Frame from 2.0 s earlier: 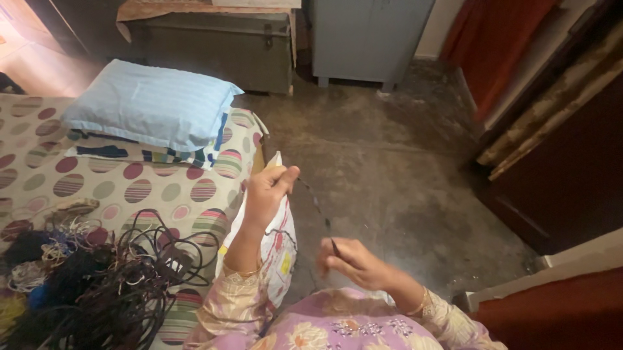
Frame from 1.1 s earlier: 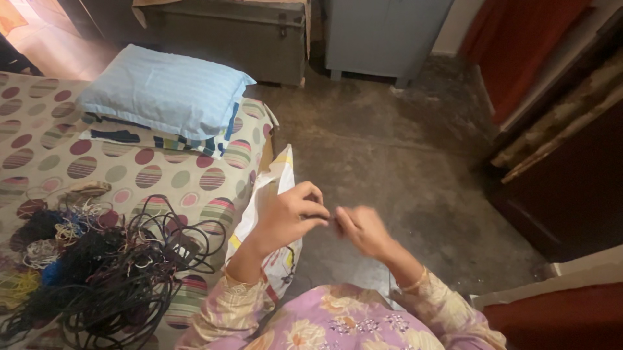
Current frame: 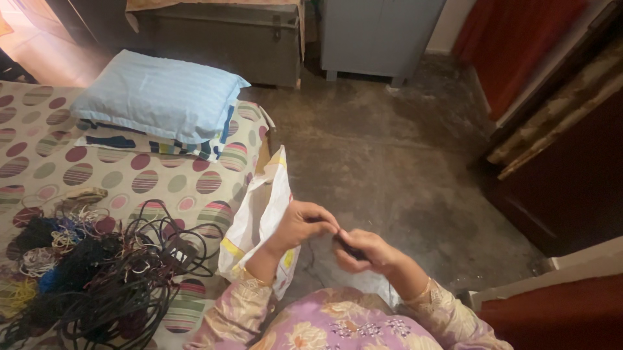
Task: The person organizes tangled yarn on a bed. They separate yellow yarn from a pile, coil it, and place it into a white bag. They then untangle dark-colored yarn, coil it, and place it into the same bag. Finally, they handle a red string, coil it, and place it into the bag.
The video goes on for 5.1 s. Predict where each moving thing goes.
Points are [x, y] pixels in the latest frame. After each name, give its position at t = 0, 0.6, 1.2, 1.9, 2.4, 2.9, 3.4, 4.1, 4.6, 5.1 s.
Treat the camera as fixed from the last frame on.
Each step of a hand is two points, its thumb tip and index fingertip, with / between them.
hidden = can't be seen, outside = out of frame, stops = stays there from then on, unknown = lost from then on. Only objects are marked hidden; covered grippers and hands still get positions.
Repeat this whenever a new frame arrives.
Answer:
dark black-and-grey yarn: [350, 248] [374, 193] [404, 191] [395, 199] [361, 216] [347, 231] [417, 175] [414, 177] [372, 222] [343, 245]
left hand: [334, 227]/[335, 224] [339, 219]/[340, 215] [355, 255]/[353, 256] [357, 243]/[359, 232] [341, 218]/[347, 213] [328, 211]/[330, 207] [341, 246]/[337, 240] [335, 238]/[334, 230] [345, 233]/[352, 237] [324, 224]/[323, 214]
right hand: [344, 230]/[353, 260] [359, 197]/[360, 203] [394, 193]/[375, 197] [383, 201]/[367, 195] [371, 195]/[364, 229] [345, 209]/[344, 230] [383, 173]/[383, 173] [379, 185]/[368, 181] [389, 203]/[364, 237] [348, 216]/[335, 250]

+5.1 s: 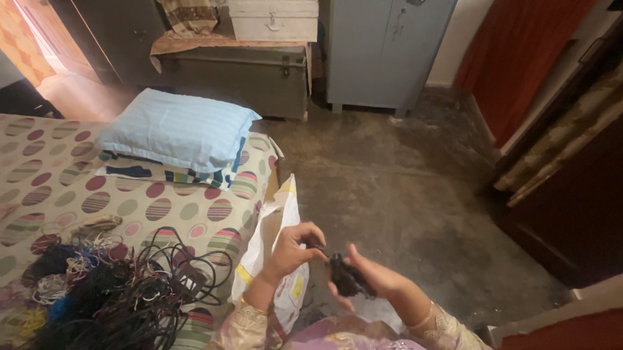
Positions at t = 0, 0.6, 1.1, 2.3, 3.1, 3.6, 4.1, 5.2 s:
dark black-and-grey yarn: [347, 276] [375, 228] [360, 245] [356, 265] [341, 259] [337, 253] [355, 250] [364, 223]
left hand: [328, 254]/[326, 244] [360, 283]/[361, 267] [310, 239]/[310, 229] [336, 259]/[341, 239] [357, 285]/[345, 242] [339, 259]/[326, 236] [329, 277]/[331, 274] [334, 275]/[333, 265]
right hand: [351, 246]/[339, 282] [394, 201]/[367, 217] [367, 229]/[368, 248] [370, 265]/[357, 287] [347, 264]/[345, 265] [335, 267]/[342, 242] [357, 241]/[359, 230] [364, 220]/[377, 217]

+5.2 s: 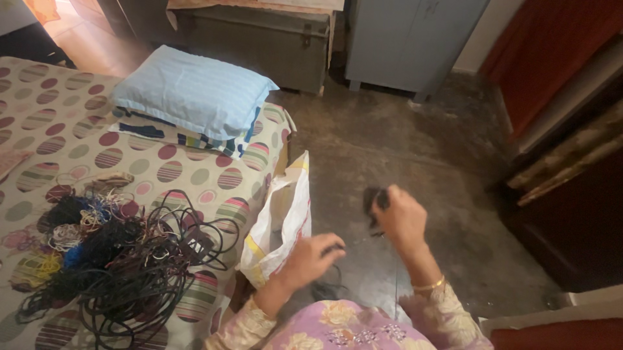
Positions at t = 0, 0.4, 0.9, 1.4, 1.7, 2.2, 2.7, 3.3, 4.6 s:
dark black-and-grey yarn: [376, 205] [348, 282] [362, 225] [377, 212] [408, 199] [362, 262] [372, 237] [403, 210] [388, 220]
left hand: [340, 254]/[340, 244] [327, 247]/[327, 237] [340, 265]/[343, 267] [334, 249]/[335, 244] [363, 296]/[365, 298] [332, 229]/[325, 224] [352, 291]/[358, 285] [346, 278]/[339, 269] [345, 283]/[346, 261]
right hand: [375, 203]/[389, 201] [349, 280]/[350, 262] [376, 220]/[376, 210] [386, 210]/[397, 205] [415, 198]/[434, 199] [369, 259]/[370, 245] [390, 226]/[384, 220] [410, 215]/[418, 203] [406, 213]/[396, 205]

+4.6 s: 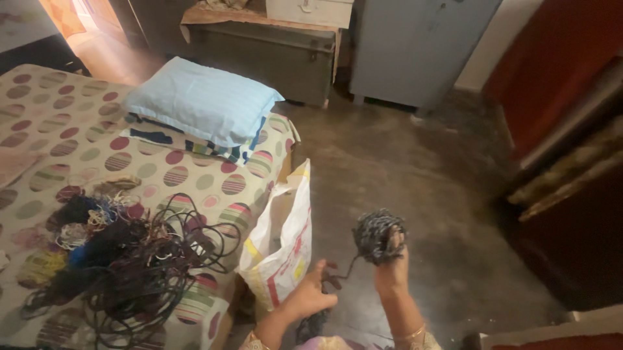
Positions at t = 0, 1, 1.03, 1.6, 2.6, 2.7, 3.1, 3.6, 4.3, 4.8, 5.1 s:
dark black-and-grey yarn: [379, 236] [271, 347] [269, 349] [286, 284] [346, 238] [328, 240] [277, 323] [359, 272] [376, 239] [388, 242] [393, 244]
left hand: [333, 297]/[335, 276] [193, 228]/[191, 256] [198, 228]/[194, 256] [258, 310]/[263, 273] outside/[270, 338] outside/[272, 332] [258, 291]/[266, 282] [288, 308]/[288, 290] [305, 309]/[305, 291] [291, 291]/[294, 279] [277, 273]/[283, 274]
right hand: [397, 230]/[387, 222] [274, 339]/[263, 326] [271, 341]/[260, 326] [292, 278]/[288, 248] [361, 222]/[363, 221] [343, 233]/[354, 236] [302, 311]/[297, 298] [339, 265]/[336, 254] [378, 236]/[371, 228] [384, 237]/[373, 237] [393, 238]/[382, 237]

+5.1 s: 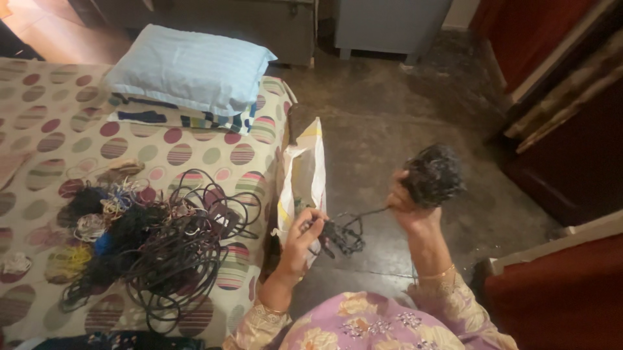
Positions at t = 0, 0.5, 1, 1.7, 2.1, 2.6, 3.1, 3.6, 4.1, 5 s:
dark black-and-grey yarn: [433, 176] [498, 132] [506, 121] [500, 124] [471, 136] [530, 135] [551, 113] [450, 130] [408, 143] [382, 245]
left hand: [321, 221]/[327, 221] [322, 185]/[326, 195] [366, 186]/[353, 185] [411, 199]/[413, 174] [389, 182]/[383, 187] [311, 198]/[318, 196] [242, 205]/[243, 207] [218, 239]/[208, 247] [388, 250]/[391, 243] [352, 211]/[355, 210]
right hand: [429, 172]/[418, 172] [481, 133]/[473, 136] [488, 119]/[478, 125] [485, 129]/[477, 130] [464, 140]/[460, 148] [511, 135]/[503, 148] [544, 123]/[517, 127] [466, 128]/[453, 126] [424, 135]/[409, 126] [393, 239]/[379, 211]

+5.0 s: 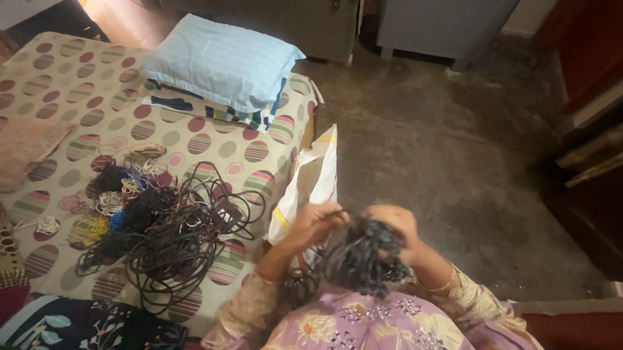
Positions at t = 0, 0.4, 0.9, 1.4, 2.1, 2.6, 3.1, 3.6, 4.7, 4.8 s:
dark black-and-grey yarn: [365, 256] [418, 173] [417, 142] [381, 186] [415, 197] [470, 160] [477, 154] [357, 212] [353, 204] [338, 247]
left hand: [342, 218]/[347, 217] [360, 290]/[363, 272] [339, 224]/[329, 213] [335, 213]/[343, 200] [366, 212]/[364, 182] [313, 210]/[322, 213] [210, 219]/[213, 237] [307, 235]/[319, 228] [320, 232]/[318, 228] [311, 232]/[306, 227]
right hand: [372, 251]/[364, 221] [428, 167]/[437, 160] [425, 135]/[442, 130] [398, 178]/[386, 165] [398, 186]/[385, 178] [463, 154]/[450, 144] [476, 152]/[468, 148] [362, 176]/[348, 172] [362, 199]/[353, 186] [342, 232]/[328, 226]

